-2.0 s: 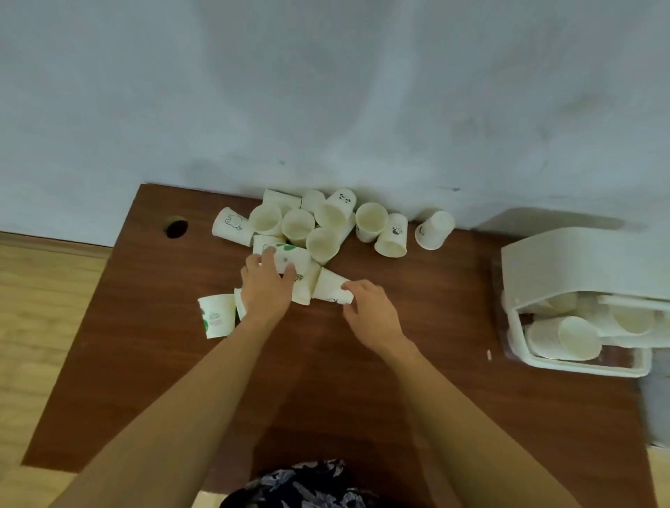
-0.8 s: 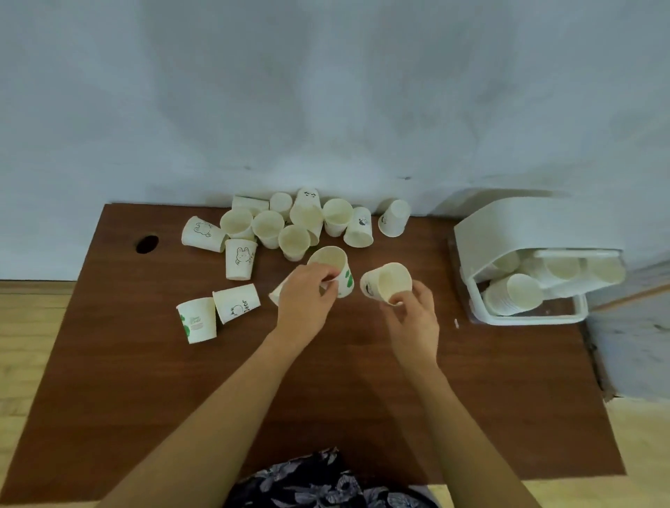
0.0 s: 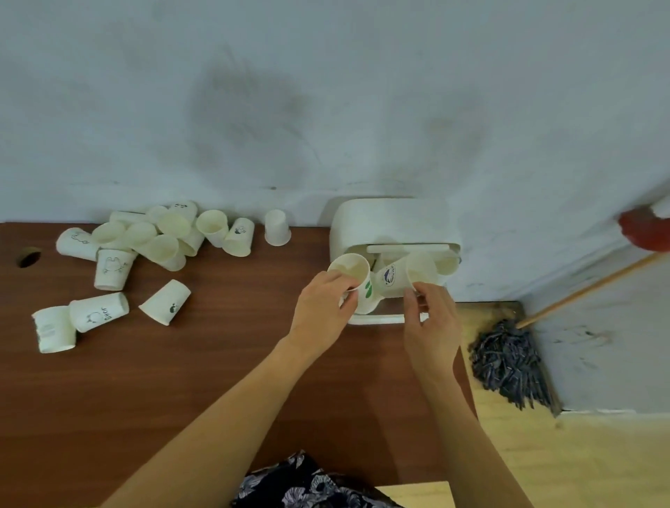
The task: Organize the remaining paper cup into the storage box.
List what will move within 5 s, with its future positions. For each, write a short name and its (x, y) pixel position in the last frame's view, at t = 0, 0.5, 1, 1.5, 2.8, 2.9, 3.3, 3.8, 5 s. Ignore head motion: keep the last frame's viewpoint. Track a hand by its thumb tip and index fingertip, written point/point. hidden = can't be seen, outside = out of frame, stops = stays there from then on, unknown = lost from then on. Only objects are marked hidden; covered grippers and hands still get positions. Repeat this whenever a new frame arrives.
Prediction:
paper cup with green leaf print: (354, 278) (368, 277) (368, 291) hidden hidden hidden hidden hidden hidden
white paper cup with dark print: (406, 273) (416, 261) (384, 268) (367, 284) (368, 283) (368, 283) (368, 283) (368, 283) hidden
white paper cup: (213, 226) (213, 226) (213, 226) (213, 226) (215, 229) (214, 230) (211, 240) (241, 280) (371, 265)
paper cup with cartoon figure: (276, 227) (276, 227) (276, 227) (276, 227) (266, 237) (267, 237) (275, 240) (275, 307) (428, 259)
left hand: (354, 292)/(357, 281) (367, 295)/(374, 290) (356, 288)/(358, 283) (325, 295)/(330, 291) (213, 242)/(216, 235) (211, 240)/(213, 234) (209, 247)/(210, 242) (243, 295)/(245, 289) (372, 280)/(374, 277)
right hand: (411, 293)/(411, 287) (423, 278)/(423, 272) (387, 288)/(388, 283) (370, 292)/(368, 299) (264, 234)/(264, 218) (265, 239)/(266, 223) (273, 239)/(291, 233) (268, 324)/(286, 274) (430, 280)/(432, 274)

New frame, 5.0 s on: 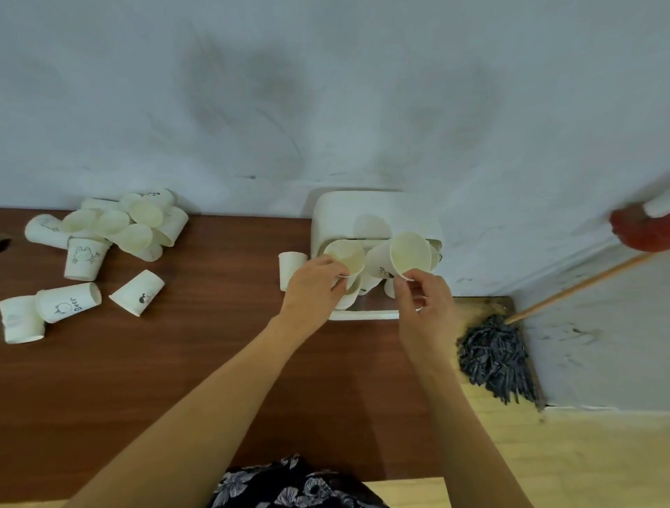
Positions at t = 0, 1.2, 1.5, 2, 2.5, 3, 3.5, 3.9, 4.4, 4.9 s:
paper cup with cartoon figure: (400, 258) (342, 270) (342, 270) (342, 270) (342, 270) (342, 270) hidden hidden hidden hidden
paper cup with small black cartoon: (292, 269) (292, 269) (292, 269) (317, 283) (303, 286) (302, 298) (330, 274) (397, 268) (403, 272) (370, 257)
paper cup with small black cartoon: (137, 292) (137, 292) (137, 292) (147, 286) (173, 285) (188, 278) (248, 267) (335, 250) (341, 276) (342, 285)
left hand: (344, 277)/(346, 274) (253, 294)/(256, 291) (178, 297)/(180, 297) (139, 288)/(127, 282) (149, 292)/(128, 282) (173, 278)/(173, 281) (231, 268)/(232, 260) (332, 263)/(336, 257) (339, 291)/(350, 285) (339, 286)/(340, 274)
right hand: (400, 279)/(403, 273) (311, 277)/(311, 272) (269, 280)/(269, 274) (268, 271)/(277, 253) (261, 278)/(263, 275) (270, 294)/(271, 290) (309, 283)/(310, 275) (396, 283)/(398, 276) (412, 289)/(413, 280) (375, 274)/(374, 270)

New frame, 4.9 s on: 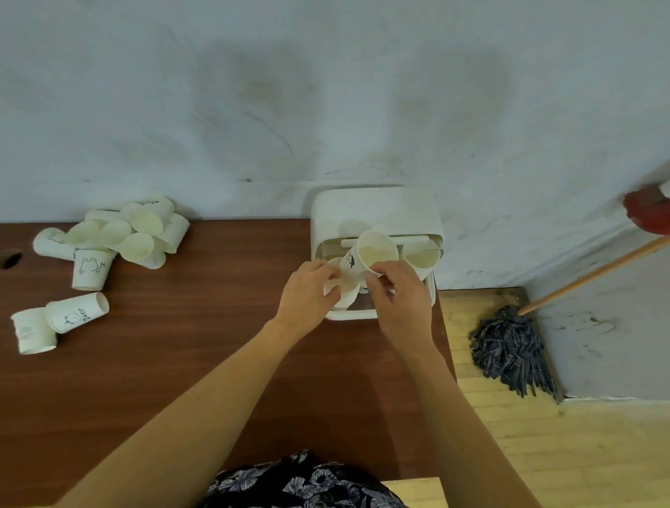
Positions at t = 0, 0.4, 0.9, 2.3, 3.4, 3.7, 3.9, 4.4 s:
paper cup with small black cartoon: (368, 256) (343, 272) (343, 275) hidden hidden hidden hidden hidden
stack of nested paper cups: (344, 294) (337, 290) (339, 283) (342, 262) stops
left hand: (337, 287)/(338, 274) (332, 296)/(327, 265) (330, 298)/(322, 268) (341, 276)/(342, 283) (357, 278)/(342, 268) (354, 280)/(340, 268) (352, 279)/(338, 272) (279, 294)/(272, 278)
right hand: (371, 274)/(371, 269) (341, 286)/(340, 288) (347, 292)/(361, 275) (343, 272)/(350, 270) (397, 266)/(425, 261) (400, 268)/(428, 263) (402, 268)/(424, 265) (316, 301)/(320, 295)

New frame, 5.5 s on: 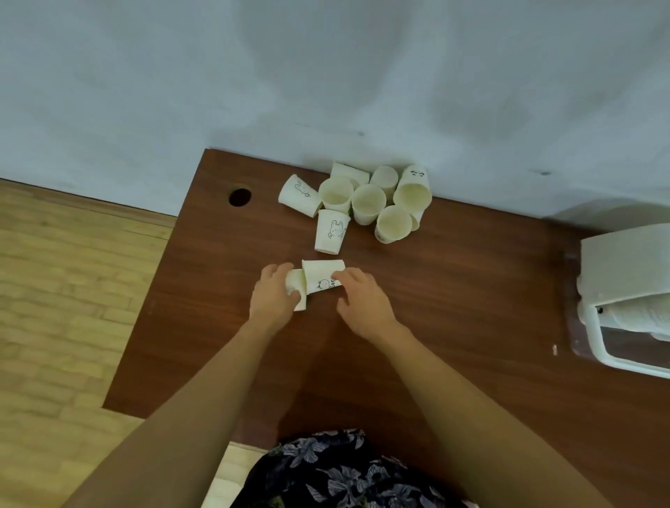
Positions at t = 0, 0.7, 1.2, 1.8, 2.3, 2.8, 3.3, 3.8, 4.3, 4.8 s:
paper cup with green print and text: (296, 289) (322, 306) (400, 287) (606, 354) outside (641, 344) (632, 344) (641, 344) stops
paper cup with bear drawing: (323, 275) (351, 304) (458, 312) (661, 382) outside outside outside outside outside outside
left hand: (296, 293)/(290, 268) (321, 299)/(320, 290) (399, 297)/(395, 287) (619, 376)/(615, 364) outside (669, 366)/(652, 367) (664, 363)/(641, 365) outside/(654, 365) (607, 345)/(597, 333) (415, 277)/(410, 274)
right hand: (344, 298)/(335, 273) (353, 320)/(354, 281) (449, 333)/(455, 332) outside/(663, 398) outside outside outside outside (644, 365)/(630, 362) (498, 288)/(486, 283)

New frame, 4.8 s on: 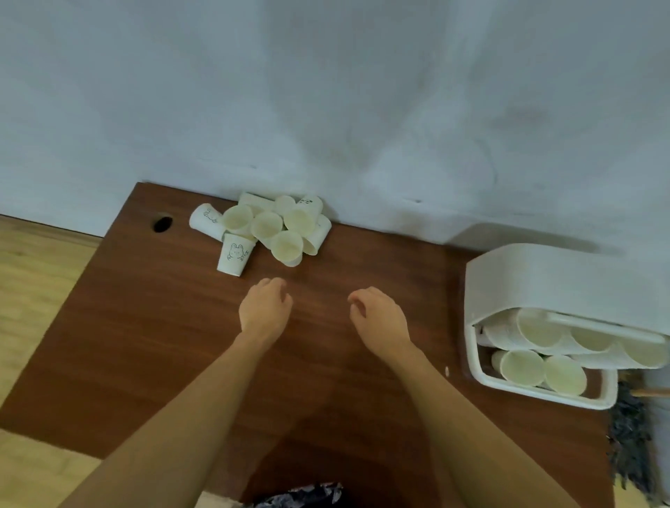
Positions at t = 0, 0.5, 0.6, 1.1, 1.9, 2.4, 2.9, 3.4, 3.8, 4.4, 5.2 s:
paper cup with rabbit drawing: (236, 253) (238, 245) (243, 248) (276, 273) (455, 361) (551, 372) (535, 370) (523, 363) stops
white paper cup with dark print: (287, 248) (286, 246) (287, 247) (313, 266) (502, 369) (630, 392) (575, 375) (562, 371) stops
paper cup with small black motif: (316, 236) (316, 236) (316, 236) (316, 236) (316, 236) (316, 236) (316, 236) (316, 236) (316, 236) (316, 236) (366, 244)
left hand: (286, 293)/(285, 290) (242, 265)/(239, 236) (241, 264)/(240, 236) (270, 279)/(261, 278) (449, 382)/(443, 379) (556, 401)/(550, 400) (546, 392)/(540, 393) (532, 383)/(525, 384) (528, 380)/(522, 374) (325, 292)/(324, 287) (272, 247)/(275, 245)
right hand: (355, 302)/(348, 299) (290, 270)/(288, 252) (289, 269)/(287, 251) (312, 280)/(308, 275) (499, 394)/(499, 389) (636, 426)/(629, 415) (584, 401)/(574, 392) (567, 389)/(557, 391) (556, 389)/(545, 382) (387, 310)/(381, 306) (360, 253)/(361, 258)

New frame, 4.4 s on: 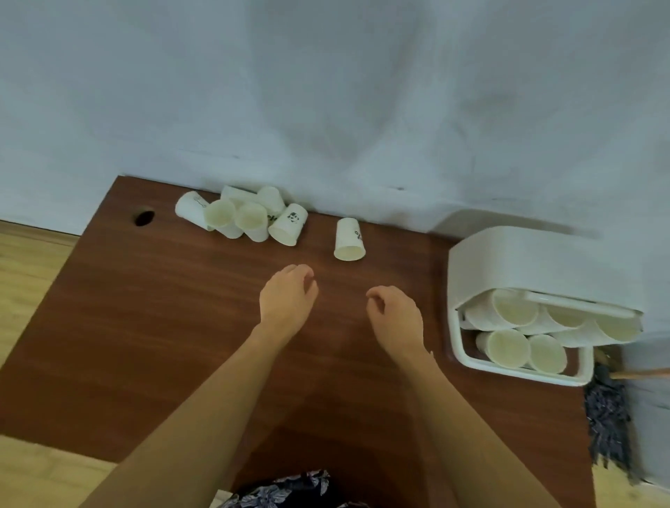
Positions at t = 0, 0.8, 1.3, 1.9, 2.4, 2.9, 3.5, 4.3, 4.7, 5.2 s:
white paper cup: (252, 221) (259, 225) (282, 244) (405, 306) (534, 356) (515, 343) (508, 345) stops
paper cup with small black motif: (349, 239) (369, 251) (368, 258) (464, 325) (563, 351) (542, 349) (544, 350) (550, 353) stops
left hand: (312, 280)/(311, 276) (259, 238)/(262, 237) (279, 256)/(280, 249) (404, 327)/(403, 313) (545, 386)/(543, 375) (522, 362)/(515, 375) (520, 363)/(514, 368) (499, 349)/(496, 341) (349, 303)/(349, 297) (237, 242)/(233, 225)
right hand: (374, 296)/(368, 293) (347, 242)/(349, 247) (359, 260)/(361, 253) (475, 354)/(474, 343) (603, 396)/(596, 382) (571, 379)/(559, 367) (559, 371)/(548, 358) (539, 358)/(531, 349) (405, 318)/(400, 314) (327, 269)/(327, 267)

